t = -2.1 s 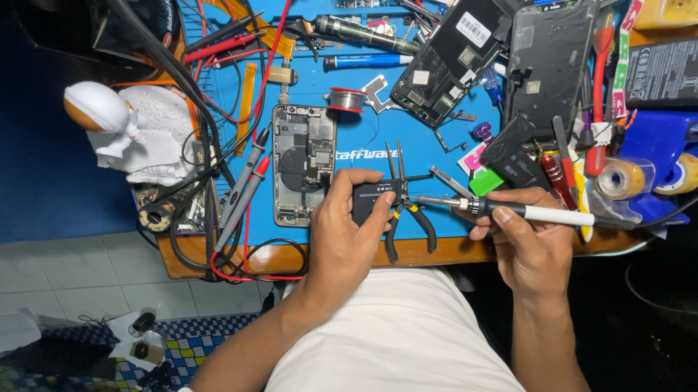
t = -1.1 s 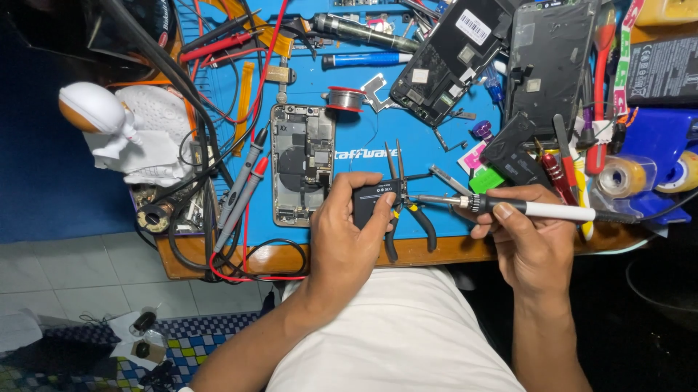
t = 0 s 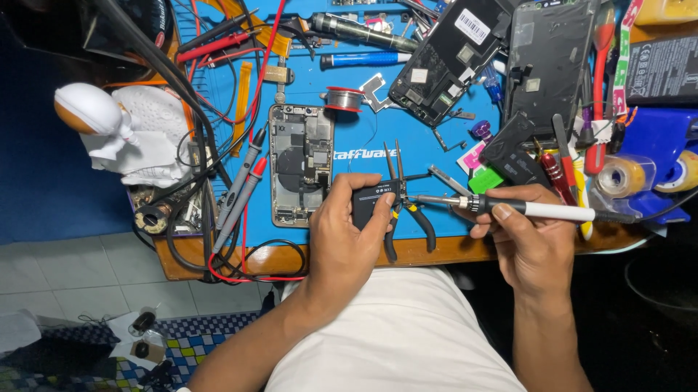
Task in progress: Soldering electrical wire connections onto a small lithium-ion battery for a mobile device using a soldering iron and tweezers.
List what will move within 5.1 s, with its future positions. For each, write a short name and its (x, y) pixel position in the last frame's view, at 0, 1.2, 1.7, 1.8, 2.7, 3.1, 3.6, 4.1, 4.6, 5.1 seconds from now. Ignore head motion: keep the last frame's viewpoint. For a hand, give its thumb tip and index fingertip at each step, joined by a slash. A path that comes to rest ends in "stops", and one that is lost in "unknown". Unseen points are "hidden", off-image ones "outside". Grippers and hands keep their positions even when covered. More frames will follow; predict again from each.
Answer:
soldering iron with white and black handle: (513, 207) (514, 208) (513, 208) (514, 208) (518, 210) (520, 211) (524, 216) (527, 221) stops
small black lithium-ion phone battery: (375, 203) (375, 203) (375, 203) (375, 204) (375, 202) (374, 202) (381, 200) (391, 197) stops
right hand: (496, 206)/(491, 193) (496, 206)/(492, 193) (497, 207)/(492, 194) (496, 207)/(492, 194) (504, 208)/(499, 196) (506, 210)/(503, 198) (509, 217)/(503, 203) (502, 226)/(497, 211) (500, 229)/(496, 215) (496, 229)/(494, 215)

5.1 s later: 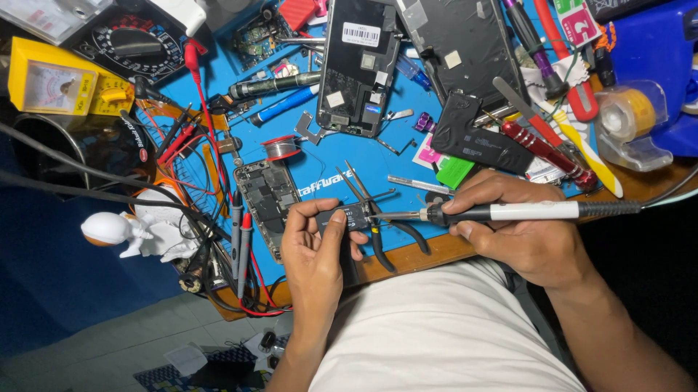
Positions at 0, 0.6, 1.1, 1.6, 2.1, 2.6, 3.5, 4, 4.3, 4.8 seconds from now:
small black lithium-ion phone battery: (341, 221) (342, 221) (345, 221) (342, 222) (341, 221) (339, 224) (337, 227) (331, 231) stops
left hand: (337, 213)/(337, 207) (338, 213)/(337, 207) (348, 214)/(340, 204) (347, 216)/(340, 205) (345, 216)/(338, 205) (349, 218)/(337, 204) (349, 222)/(336, 207) stops
right hand: (458, 226)/(448, 212) (459, 227)/(449, 213) (466, 218)/(457, 202) (460, 217)/(454, 201) (461, 214)/(454, 198) (462, 213)/(456, 195) (464, 207)/(461, 189) stops

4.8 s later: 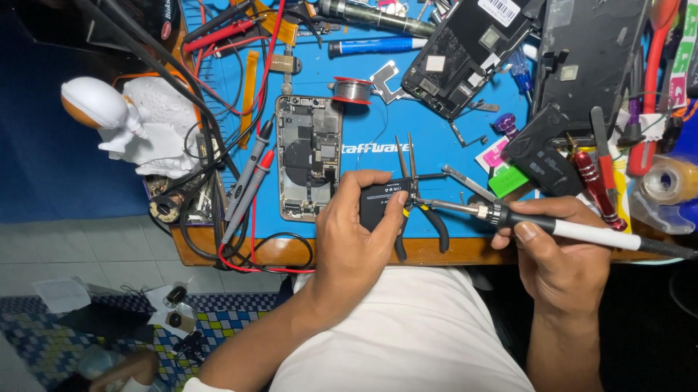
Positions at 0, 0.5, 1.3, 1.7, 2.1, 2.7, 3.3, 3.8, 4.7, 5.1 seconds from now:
right hand: (521, 222)/(518, 205) (523, 223)/(527, 205) (517, 223)/(519, 205) (517, 222)/(519, 204) (517, 221)/(520, 204) (538, 227)/(537, 207) (516, 224)/(520, 206) stops

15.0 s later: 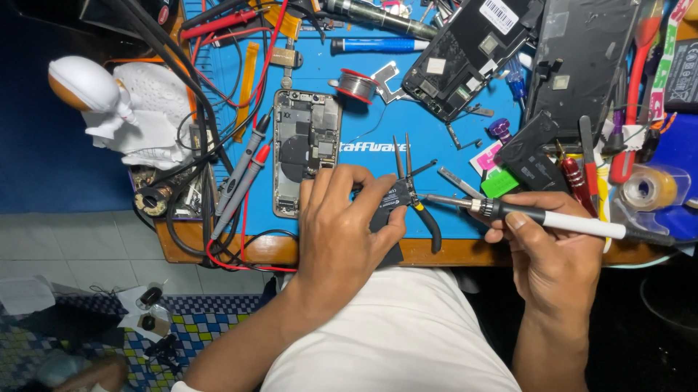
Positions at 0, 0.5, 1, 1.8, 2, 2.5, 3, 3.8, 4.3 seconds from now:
soldering iron with white and black handle: (533, 216) (533, 216) (579, 223) outside outside outside outside hidden hidden
small black lithium-ion phone battery: (387, 201) (387, 202) (388, 201) (375, 189) (374, 186) (381, 187) (372, 194) stops
metal tweezers with red grip: (590, 168) (590, 168) (590, 168) (590, 168) (590, 168) (590, 168) (631, 172) (422, 253) (321, 256)
left hand: (399, 205)/(393, 181) (398, 206)/(398, 182) (401, 208)/(399, 180) (404, 205)/(405, 180) (403, 203)/(404, 179) (416, 209)/(415, 184) (624, 184)/(601, 191) (396, 342)/(416, 281) (315, 275)/(325, 253)
right hand: (511, 213)/(512, 197) (511, 213)/(513, 198) (570, 225)/(565, 203) outside outside outside outside unknown

